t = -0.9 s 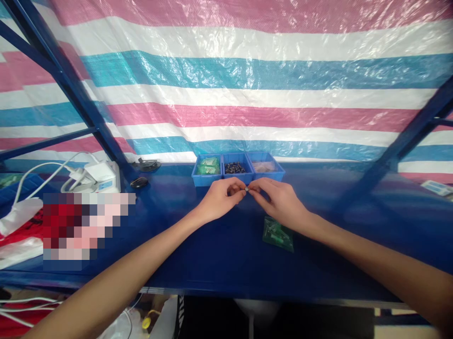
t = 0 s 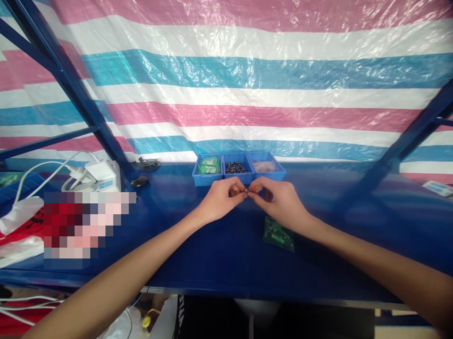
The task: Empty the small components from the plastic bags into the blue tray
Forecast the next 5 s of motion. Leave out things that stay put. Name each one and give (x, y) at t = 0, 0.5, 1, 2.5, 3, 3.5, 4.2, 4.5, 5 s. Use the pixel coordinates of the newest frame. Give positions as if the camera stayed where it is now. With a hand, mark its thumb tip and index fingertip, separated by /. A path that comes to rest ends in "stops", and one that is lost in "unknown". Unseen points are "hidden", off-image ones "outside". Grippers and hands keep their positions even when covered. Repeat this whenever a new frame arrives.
small green circuit board: (279, 234) (279, 234) (279, 234) (250, 195) (253, 194) (250, 190) (248, 194) (251, 194) (251, 201)
left hand: (247, 195)/(243, 195) (246, 194)/(248, 195) (245, 194)/(243, 194) (246, 199)/(239, 200) (246, 205)/(251, 184) (243, 192)/(245, 192) (247, 192)/(237, 197) (249, 195)/(245, 191) (252, 201)/(250, 198)
right hand: (253, 194)/(251, 194) (254, 192)/(253, 192) (253, 192)/(245, 193) (250, 196)/(251, 192) (253, 191)/(255, 193) (253, 184)/(250, 190) (252, 192)/(257, 197) (253, 190)/(262, 199) (253, 196)/(259, 206)

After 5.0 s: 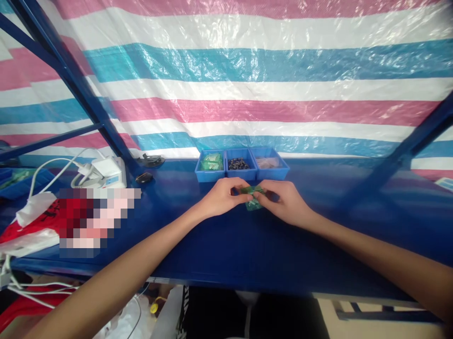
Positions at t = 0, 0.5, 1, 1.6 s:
small green circuit board: (253, 198) (250, 193) (248, 186) (251, 188)
left hand: (254, 197)/(252, 194) (250, 191)/(246, 190) (245, 192)/(253, 187) (253, 202)/(255, 182)
right hand: (255, 193)/(261, 203) (255, 189)/(253, 185) (255, 185)/(254, 182) (255, 187)/(264, 201)

